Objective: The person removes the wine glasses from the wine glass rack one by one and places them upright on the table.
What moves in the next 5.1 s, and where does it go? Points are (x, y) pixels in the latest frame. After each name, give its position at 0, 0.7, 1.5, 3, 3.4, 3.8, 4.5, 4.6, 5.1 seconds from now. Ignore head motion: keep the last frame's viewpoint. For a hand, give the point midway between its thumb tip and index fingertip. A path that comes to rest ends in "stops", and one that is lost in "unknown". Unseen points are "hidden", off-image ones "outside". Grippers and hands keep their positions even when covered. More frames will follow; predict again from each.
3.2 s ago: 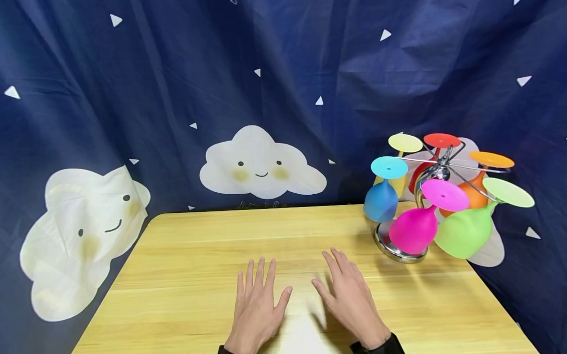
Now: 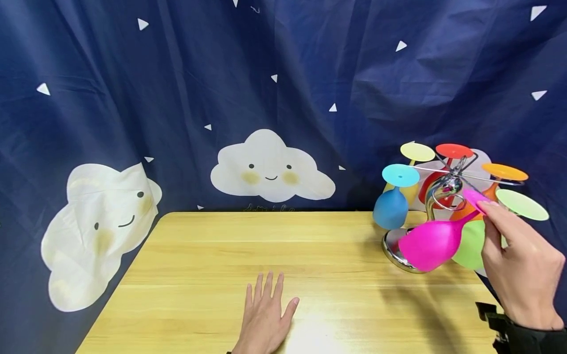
pink plastic wine glass: (439, 240) (374, 270) (332, 270) (301, 268) (277, 261) (241, 253) (203, 241) (197, 240) (171, 228)
left hand: (289, 288) (291, 278) (315, 281) (298, 284) (276, 277) (245, 270) (210, 259) (204, 257) (180, 246)
right hand: (488, 206) (413, 248) (331, 283) (333, 275) (347, 276) (353, 281) (353, 285) stops

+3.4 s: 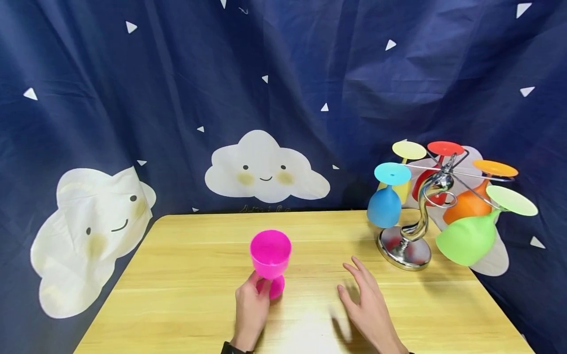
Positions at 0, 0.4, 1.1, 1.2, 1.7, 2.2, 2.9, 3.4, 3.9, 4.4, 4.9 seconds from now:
pink plastic wine glass: (270, 263) (235, 255) (197, 244) (190, 242) (165, 232) (158, 225) stops
left hand: (271, 278) (239, 272) (205, 262) (199, 259) (175, 248) (167, 241) (162, 243) (171, 250) (256, 269) (280, 287) (277, 283)
right hand: (341, 276) (347, 280) (347, 285) (347, 285) (345, 287) (343, 290) (344, 292) (345, 286) (333, 287) (328, 289) (353, 270)

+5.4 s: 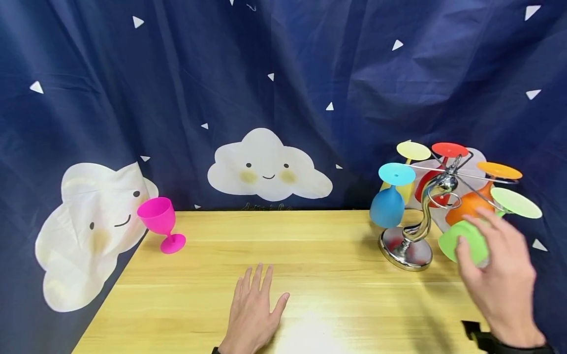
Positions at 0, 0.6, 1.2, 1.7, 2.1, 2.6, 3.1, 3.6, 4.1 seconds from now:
green plastic wine glass: (474, 235) (476, 236) (467, 237) (455, 222) (461, 215) (476, 229) (421, 256) (362, 260) (318, 275)
right hand: (467, 226) (521, 203) (515, 206) (499, 190) (510, 182) (538, 211) (464, 245) (378, 270) (327, 284)

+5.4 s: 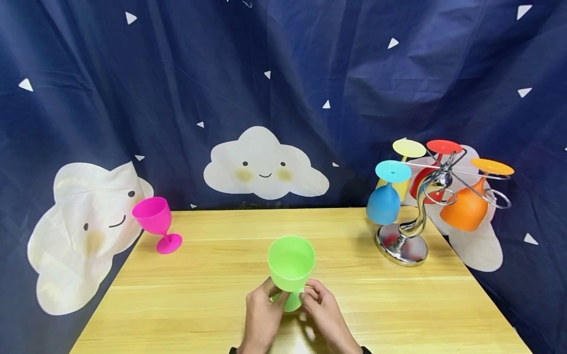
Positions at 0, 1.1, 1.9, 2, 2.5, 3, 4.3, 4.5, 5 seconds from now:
green plastic wine glass: (291, 271) (229, 261) (208, 255) (206, 251) (192, 230) (186, 221) stops
left hand: (292, 285) (231, 275) (215, 268) (213, 263) (202, 246) (196, 236) (188, 246) (201, 250) (247, 266)
right hand: (298, 289) (337, 286) (339, 287) (339, 287) (339, 288) (338, 289) (336, 291) (334, 291) (331, 288)

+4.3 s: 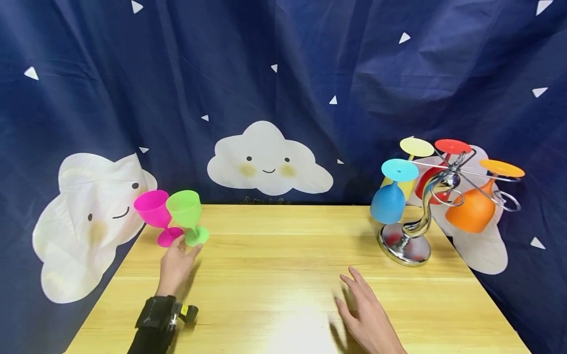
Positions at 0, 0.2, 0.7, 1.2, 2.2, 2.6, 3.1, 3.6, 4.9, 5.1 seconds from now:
blue plastic wine glass: (390, 197) (390, 197) (390, 197) (390, 197) (390, 197) (390, 197) (384, 199) (382, 199) (398, 204) (394, 208)
left hand: (191, 240) (204, 244) (250, 262) (270, 278) (269, 282) (273, 285) (280, 288) (283, 291) (289, 294) (288, 293)
right hand: (338, 289) (336, 289) (333, 286) (327, 283) (359, 241) (389, 192) (389, 173) (391, 168) (423, 181) (422, 181)

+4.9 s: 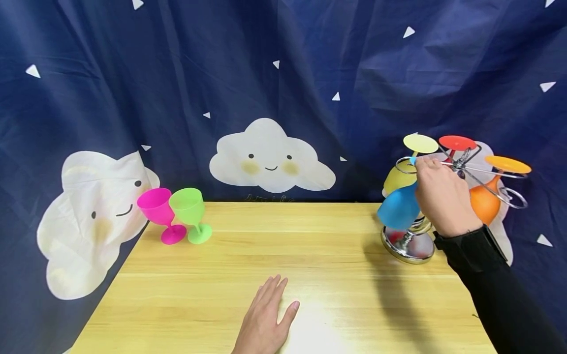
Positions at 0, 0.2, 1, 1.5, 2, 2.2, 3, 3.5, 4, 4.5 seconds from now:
blue plastic wine glass: (401, 202) (397, 206) (353, 218) (338, 243) (323, 258) (319, 259) (309, 257) (271, 251) (242, 257) (231, 244)
left hand: (292, 292) (290, 291) (287, 285) (297, 278) (314, 269) (313, 272) (307, 272) (275, 266) (242, 274) (233, 261)
right hand: (427, 178) (426, 179) (375, 216) (347, 256) (327, 272) (322, 273) (312, 276) (326, 272) (350, 279) (357, 284)

